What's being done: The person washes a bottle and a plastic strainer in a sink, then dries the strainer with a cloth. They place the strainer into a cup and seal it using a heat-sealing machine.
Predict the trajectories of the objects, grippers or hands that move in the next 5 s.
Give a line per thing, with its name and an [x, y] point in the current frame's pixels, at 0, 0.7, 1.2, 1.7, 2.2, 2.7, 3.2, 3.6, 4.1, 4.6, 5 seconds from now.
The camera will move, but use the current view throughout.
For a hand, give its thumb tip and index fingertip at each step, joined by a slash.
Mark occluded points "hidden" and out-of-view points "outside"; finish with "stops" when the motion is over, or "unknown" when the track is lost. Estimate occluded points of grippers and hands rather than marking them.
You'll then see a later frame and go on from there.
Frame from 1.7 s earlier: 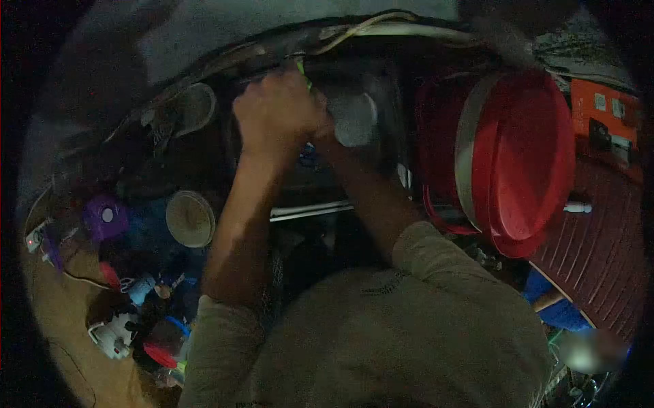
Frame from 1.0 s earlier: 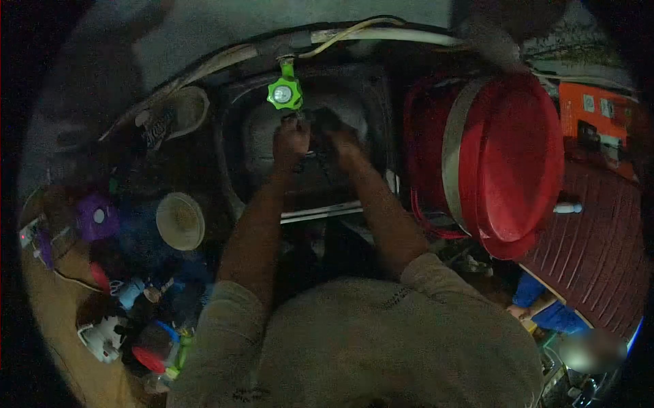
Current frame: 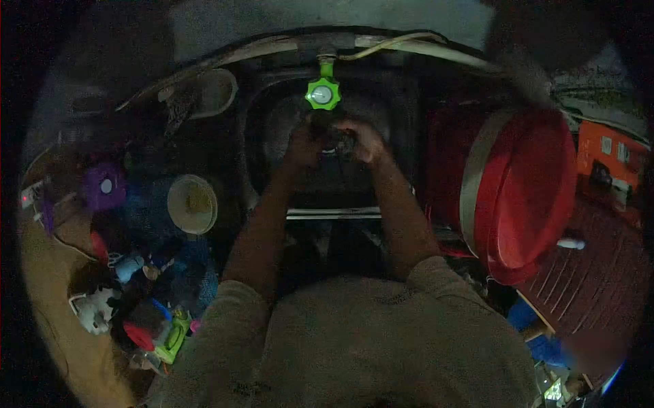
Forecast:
small dark metal utensil: [332, 131] [328, 139] [337, 127] [328, 133] [336, 144] [334, 124] [304, 118] [309, 120] [346, 127] [323, 131] [326, 135]
left hand: [327, 131]/[324, 118] [334, 130]/[332, 119] [322, 137]/[314, 129] [345, 142]/[334, 125] [347, 131]/[329, 133] [350, 140]/[336, 133] [286, 115]/[279, 123] [311, 135]/[307, 115] [332, 136]/[317, 124] [330, 138]/[322, 124] [320, 116]/[311, 113]
right hand: [338, 125]/[333, 122] [332, 134]/[337, 136] [353, 117]/[353, 107] [322, 128]/[320, 127] [333, 141]/[331, 135] [318, 131]/[314, 127] [323, 111]/[309, 120] [322, 132]/[324, 127] [368, 116]/[357, 124] [327, 125]/[317, 127] [338, 126]/[328, 131]

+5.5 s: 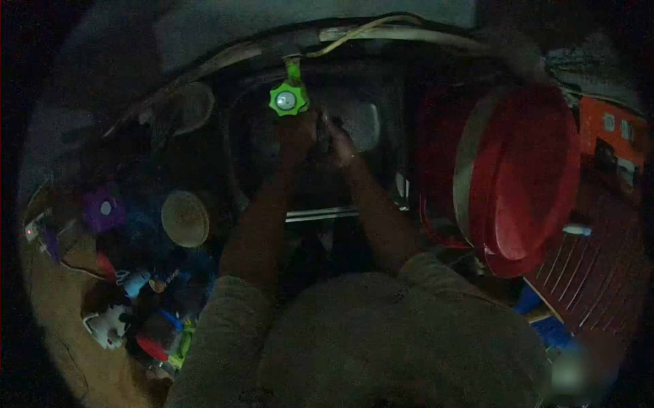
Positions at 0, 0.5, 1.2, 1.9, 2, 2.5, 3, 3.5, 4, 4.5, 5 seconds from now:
green tap knob: [287, 100] [279, 109] [253, 125] stops
small dark metal utensil: [323, 133] hidden hidden [284, 136] [293, 140] [294, 149] [298, 170] [491, 363] [512, 349] hidden hidden
left hand: [315, 115]/[312, 111] [304, 93]/[278, 89] [274, 123]/[269, 87] [290, 143]/[285, 146] [281, 135]/[284, 137] [295, 214]/[293, 199] [277, 196]/[276, 188] [491, 364]/[490, 353] [415, 311]/[418, 297] [250, 194]/[228, 169] [266, 145]/[266, 139]
right hand: [327, 112]/[319, 121] [296, 126]/[296, 123] [300, 149]/[294, 129] [282, 142]/[284, 139] [296, 132]/[293, 133] [265, 130]/[255, 132] [295, 122]/[286, 120] [492, 365]/[500, 357] [508, 353]/[514, 351] [446, 292]/[450, 282] [387, 286]/[387, 276]

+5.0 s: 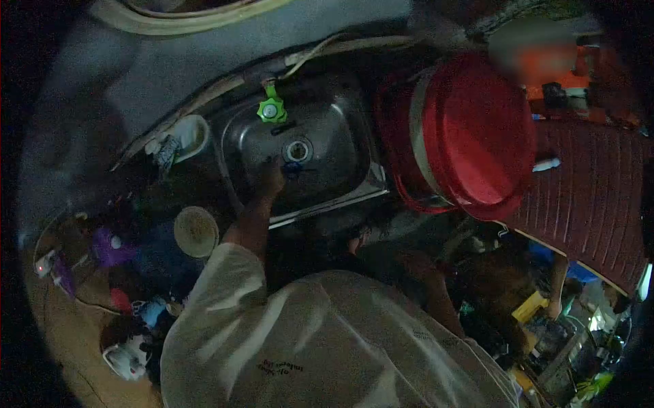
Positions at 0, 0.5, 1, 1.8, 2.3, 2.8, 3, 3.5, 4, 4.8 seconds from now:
white plastic strainer: [297, 151] [297, 151] [297, 151] [298, 153] [311, 157] [393, 201] [437, 265] [462, 358] [477, 328] [461, 320]
thin dark stick tool: [306, 170] [321, 185] [310, 178] [365, 215] [340, 183] [397, 209] [435, 267] [448, 367] [388, 389] [408, 374]
left hand: [276, 171]/[274, 166] [313, 180]/[313, 179] [300, 182]/[302, 179] [302, 161]/[302, 158] [304, 172]/[310, 161] [372, 223]/[388, 213] [418, 287]/[440, 257] [452, 365]/[464, 359] [472, 333]/[481, 327] [460, 321]/[464, 316]
right hand: [404, 262]/[402, 255] [386, 255]/[387, 247] [351, 207]/[354, 192] [355, 204]/[349, 204] [340, 183]/[338, 184] [401, 207]/[405, 209] [433, 273]/[432, 274] [447, 374]/[439, 370] [394, 384]/[389, 383] [414, 371]/[409, 371]

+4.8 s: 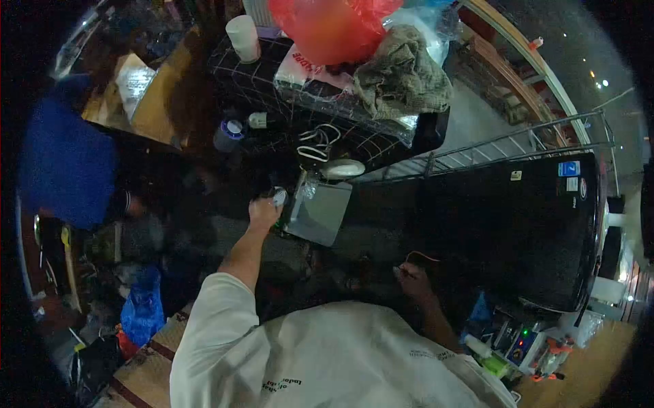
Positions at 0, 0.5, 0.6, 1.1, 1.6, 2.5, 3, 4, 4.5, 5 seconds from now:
thin dark stick tool: [406, 273] [394, 269] [392, 269] [305, 205] [298, 199] [294, 202] [291, 197] [296, 194] [294, 195] [291, 198]
left hand: [280, 209]/[270, 204] [282, 211]/[273, 205] [282, 207]/[272, 202] [286, 208]/[273, 197] [281, 210]/[261, 194] [277, 207]/[263, 188] [272, 204]/[264, 190] [269, 194]/[265, 188] [279, 206]/[268, 191] [280, 210]/[270, 192]
right hand: [396, 271]/[400, 275] [386, 268]/[391, 271] [384, 268]/[388, 272] [302, 209]/[309, 216] [296, 199]/[299, 204] [290, 205]/[288, 204] [288, 195]/[283, 198] [291, 198]/[289, 196] [284, 195]/[281, 199] [283, 195]/[281, 197]

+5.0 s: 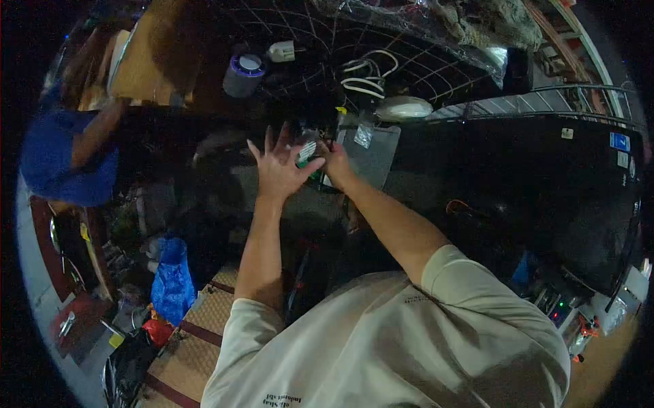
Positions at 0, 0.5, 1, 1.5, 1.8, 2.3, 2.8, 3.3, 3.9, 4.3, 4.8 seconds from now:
white plastic strainer: [307, 150] [307, 144] [307, 137] [306, 135] [303, 132] [305, 133] [302, 146] [269, 174] [272, 169] [297, 153] [300, 149]
left hand: [319, 161]/[305, 140] [321, 162]/[307, 141] [317, 168]/[305, 143] [318, 165]/[302, 141] [318, 157]/[299, 135] [314, 164]/[301, 142] [314, 158]/[298, 134] [260, 177]/[258, 170] [244, 172]/[257, 153] [301, 153]/[287, 144] [297, 151]/[279, 132]
right hand: [320, 142]/[316, 145] [321, 144]/[317, 145] [326, 142]/[321, 145] [329, 141]/[322, 145] [326, 137]/[319, 139] [326, 140]/[319, 141] [319, 144]/[312, 144] [308, 139]/[305, 128] [320, 141]/[321, 132] [322, 141]/[326, 132] [300, 133]/[294, 142]

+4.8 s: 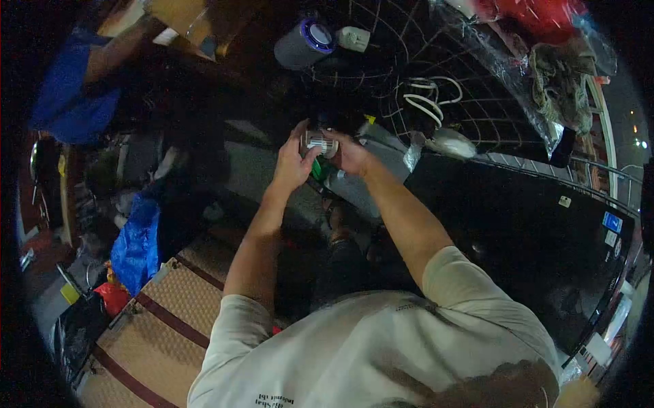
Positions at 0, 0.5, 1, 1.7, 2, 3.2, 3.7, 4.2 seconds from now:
white plastic strainer: [321, 145] [314, 137] [317, 146] [312, 135] [324, 150] outside [318, 389] [303, 368]
left hand: [317, 146]/[305, 121] [308, 138]/[300, 119] [318, 153]/[312, 134] [306, 126]/[297, 125] [324, 154]/[315, 142] outside [304, 407]/[301, 406] [292, 404]/[295, 403]
right hand: [326, 129]/[315, 136] [326, 130]/[319, 137] [348, 127]/[332, 139] [329, 129]/[318, 132] [351, 131]/[335, 133] outside [316, 388]/[319, 385] [302, 367]/[299, 363]

